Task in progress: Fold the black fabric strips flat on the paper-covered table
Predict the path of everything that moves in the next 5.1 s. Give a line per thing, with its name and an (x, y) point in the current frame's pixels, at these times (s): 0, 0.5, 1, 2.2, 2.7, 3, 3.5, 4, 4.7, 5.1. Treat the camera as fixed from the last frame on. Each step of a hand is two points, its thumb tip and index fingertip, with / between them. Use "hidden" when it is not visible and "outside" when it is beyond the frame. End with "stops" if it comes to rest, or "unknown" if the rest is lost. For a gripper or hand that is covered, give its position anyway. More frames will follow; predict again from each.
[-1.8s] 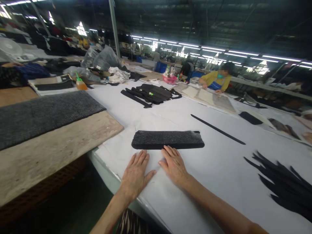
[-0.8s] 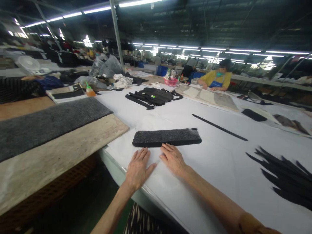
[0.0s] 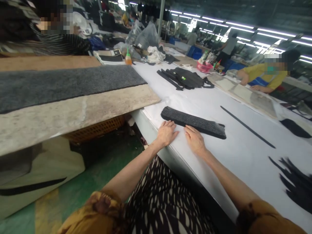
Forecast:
left hand: (178, 131)/(176, 126) (179, 132)/(176, 129) (176, 130)/(175, 126) (179, 132)/(176, 129) (178, 132)/(176, 130) (179, 132)/(176, 130) (178, 132)/(177, 132) (178, 131)/(178, 133) stops

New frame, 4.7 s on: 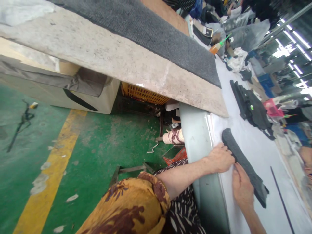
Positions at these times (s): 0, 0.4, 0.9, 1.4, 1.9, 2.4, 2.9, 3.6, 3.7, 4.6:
left hand: (230, 161)/(226, 162) (231, 161)/(226, 162) (229, 161)/(225, 162) (225, 151)/(224, 153) (226, 149)/(225, 151) (225, 153)/(225, 152) (223, 156)/(227, 153) (220, 154)/(222, 156) (223, 156)/(225, 157) (222, 157)/(223, 157)
right hand: (236, 172)/(235, 163) (236, 172)/(234, 164) (235, 171)/(233, 163) (232, 163)/(228, 155) (233, 163)/(229, 154) (234, 166)/(230, 158) (238, 169)/(231, 161) (227, 152)/(222, 148) (226, 151)/(221, 149) (230, 147)/(224, 146)

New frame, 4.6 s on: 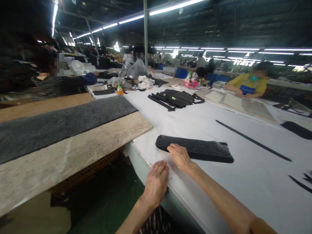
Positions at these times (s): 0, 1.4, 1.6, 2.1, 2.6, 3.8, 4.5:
black fabric strip: hidden hidden (302, 142) (218, 161) (203, 169) (200, 169) (200, 169)
left hand: (166, 172)/(170, 168) (165, 148)/(171, 142) (165, 145)/(171, 140) (179, 154)/(180, 158) (164, 169)/(169, 158) (162, 167)/(166, 169) (164, 173)/(167, 172)

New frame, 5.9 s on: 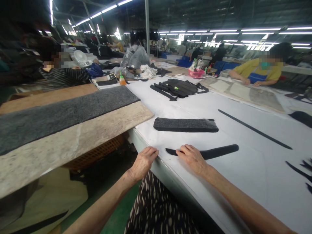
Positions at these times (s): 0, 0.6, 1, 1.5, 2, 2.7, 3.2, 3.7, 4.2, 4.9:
black fabric strip: (204, 155) (187, 152) (188, 152) (189, 152) (182, 155) (170, 159) (160, 166) (158, 166) (152, 168) (140, 176)
left hand: (150, 157)/(160, 153) (151, 150)/(152, 161) (157, 152)/(155, 161) (153, 154)/(152, 163) (149, 158)/(148, 166) (137, 167)/(136, 174) (134, 171)/(132, 178) (159, 162)/(156, 168) (155, 164)/(152, 171) (144, 170)/(140, 178)
right hand: (183, 153)/(178, 153) (168, 154)/(165, 155) (167, 155)/(166, 157) (172, 153)/(170, 155) (177, 154)/(174, 156) (183, 154)/(179, 156) (169, 158)/(169, 162) (170, 158)/(170, 161) (179, 157)/(177, 159) (173, 159)/(173, 162)

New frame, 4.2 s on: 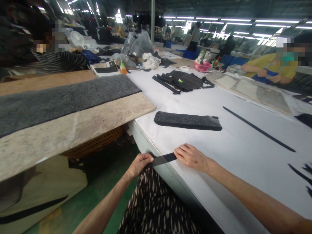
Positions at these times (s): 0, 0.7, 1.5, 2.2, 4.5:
black fabric strip: (152, 162) (138, 170) (133, 174) (156, 165) hidden
left hand: (155, 159)/(151, 165) (143, 164)/(139, 171) (137, 168)/(132, 175) (161, 160)/(156, 169) (172, 149)/(170, 146)
right hand: (180, 153)/(177, 155) (174, 154)/(174, 158) (185, 152)/(178, 155) (190, 157)/(193, 164) (309, 173)/(295, 168)

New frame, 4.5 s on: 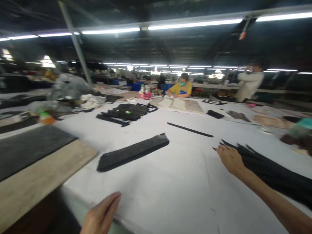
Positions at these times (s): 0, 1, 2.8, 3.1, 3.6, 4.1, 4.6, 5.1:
black fabric strip: hidden hidden (184, 135) (158, 167) (154, 174) (153, 175) stops
left hand: (119, 202)/(119, 199) (113, 201)/(118, 195) (113, 182)/(123, 173) (121, 171)/(125, 177) (115, 204)/(124, 181) (111, 200)/(119, 196) (110, 208)/(116, 205) (111, 212)/(121, 202)
right hand: (220, 152)/(216, 152) (125, 165)/(124, 168) (186, 140)/(187, 140) (148, 174)/(144, 179) (140, 187)/(137, 190) (132, 189)/(131, 193) (131, 192)/(131, 194) (130, 194)/(129, 196)

